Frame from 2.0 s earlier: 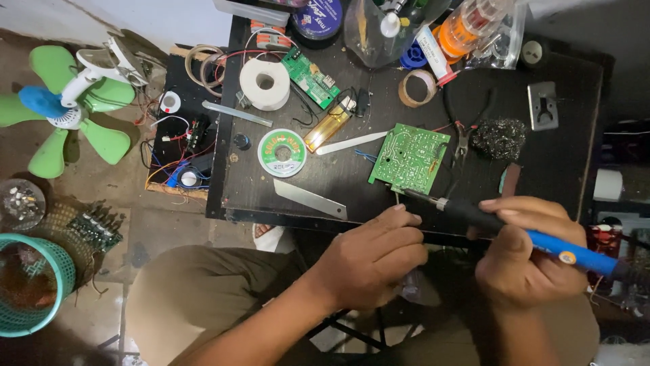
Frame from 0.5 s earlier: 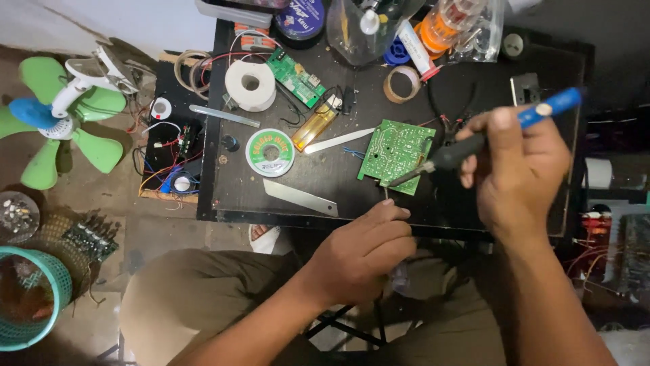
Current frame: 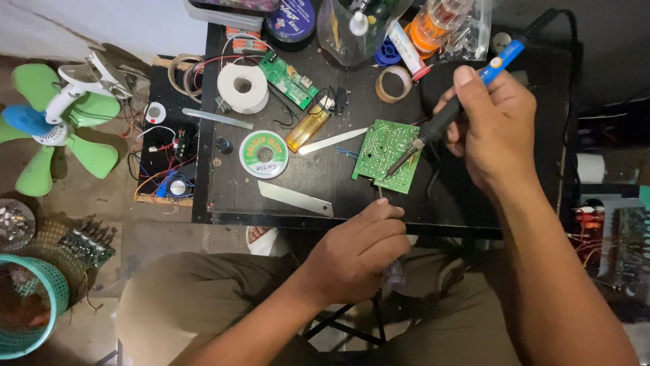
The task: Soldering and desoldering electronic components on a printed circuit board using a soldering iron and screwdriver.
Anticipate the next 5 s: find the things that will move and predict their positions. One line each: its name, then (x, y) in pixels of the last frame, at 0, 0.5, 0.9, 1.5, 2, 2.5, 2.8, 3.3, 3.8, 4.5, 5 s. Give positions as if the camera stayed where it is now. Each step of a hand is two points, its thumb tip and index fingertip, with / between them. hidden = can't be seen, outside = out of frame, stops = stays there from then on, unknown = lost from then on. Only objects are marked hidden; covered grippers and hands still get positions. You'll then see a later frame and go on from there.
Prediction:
blue-handled soldering iron: (459, 102) (448, 102) (444, 100) (445, 100) (446, 99) (457, 99) (453, 98) (454, 98) (450, 100) outside (577, 110)
left hand: (388, 246)/(406, 248) (385, 243)/(404, 248) (383, 243)/(404, 247) (382, 242)/(405, 246) (394, 245)/(404, 246) (385, 243)/(404, 246) (388, 242)/(405, 245) (387, 243)/(405, 246) (386, 241)/(404, 245) (405, 266)/(402, 251) (402, 255)/(406, 249)
right hand: (458, 71)/(452, 97) (445, 71)/(444, 96) (442, 69)/(437, 99) (446, 68)/(440, 96) (446, 68)/(440, 99) (458, 62)/(452, 96) (452, 65)/(447, 98) (454, 64)/(449, 98) (448, 66)/(445, 100) outside (565, 102)/(558, 110)

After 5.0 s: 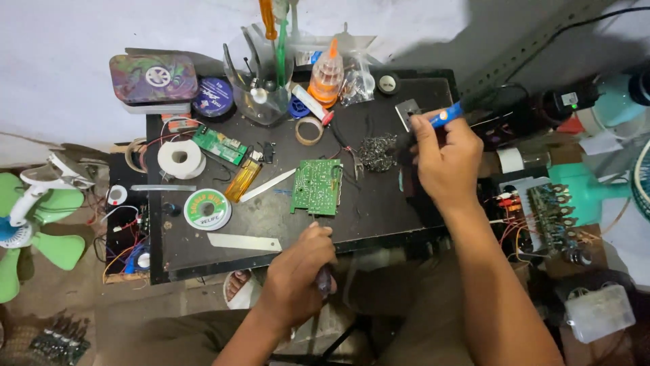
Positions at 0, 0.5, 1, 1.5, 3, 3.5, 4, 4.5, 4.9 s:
blue-handled soldering iron: (429, 123) (438, 121) (433, 121) (520, 112) (330, 137) stops
left hand: (330, 266)/(332, 259) (329, 265)/(331, 259) (330, 268)/(331, 263) (321, 261)/(331, 268) (310, 254)/(324, 256) stops
right hand: (417, 119)/(419, 126) (442, 107)/(439, 115) (432, 110)/(433, 115) (557, 93)/(533, 103) (313, 126)/(320, 135) (311, 131)/(315, 134) (309, 132)/(309, 132) stops

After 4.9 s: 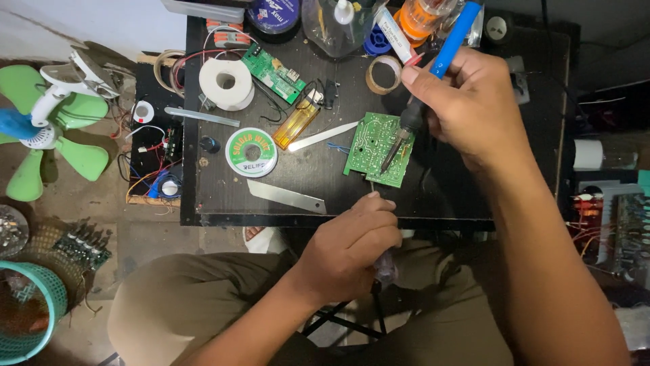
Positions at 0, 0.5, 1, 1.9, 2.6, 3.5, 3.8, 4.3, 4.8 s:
left hand: (376, 236)/(395, 241) (376, 235)/(396, 240) (377, 238)/(396, 239) (381, 236)/(396, 240) (382, 245)/(398, 239) (394, 257)/(392, 237) (394, 254)/(393, 238) (394, 260)/(393, 237) (395, 260)/(394, 237)
right hand: (404, 72)/(406, 72) (403, 73)/(407, 80) (407, 70)/(407, 73) (394, 71)/(400, 83) (391, 72)/(403, 88) (395, 69)/(403, 83) stops

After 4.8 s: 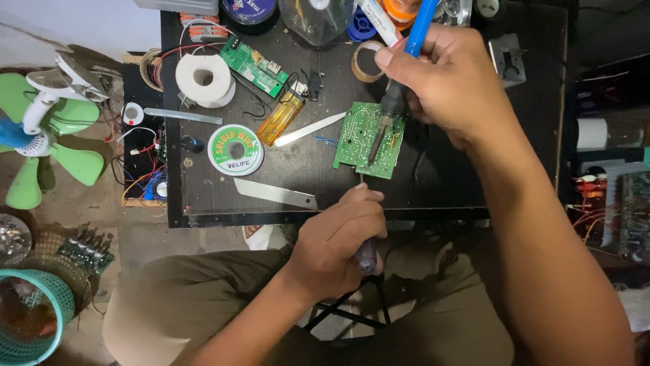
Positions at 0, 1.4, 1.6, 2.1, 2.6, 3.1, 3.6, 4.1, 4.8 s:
blue-handled soldering iron: (403, 74) (476, 222) (472, 223) (469, 221) (462, 234) (464, 235) (456, 231) (453, 238) (473, 220)
left hand: (381, 257)/(382, 232) (367, 234)/(388, 237) stops
right hand: (380, 54)/(390, 66) (455, 210)/(461, 211) (450, 213)/(457, 211) (447, 210)/(454, 211) (434, 230)/(441, 227) (435, 229)/(446, 230) (427, 228)/(437, 224) (427, 233)/(429, 232) (450, 215)/(461, 208)

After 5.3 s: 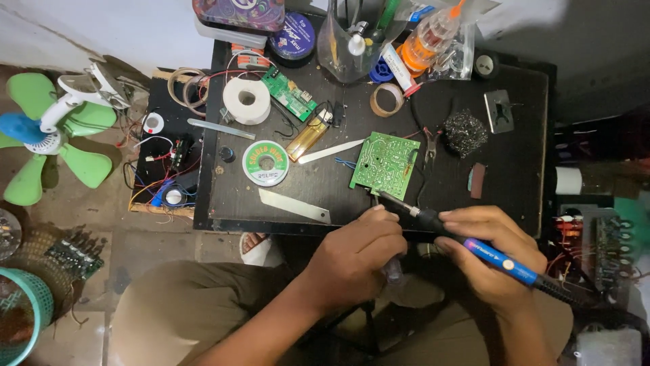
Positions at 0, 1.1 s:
right hand: (436, 238)/(447, 230) (437, 248)/(446, 246)

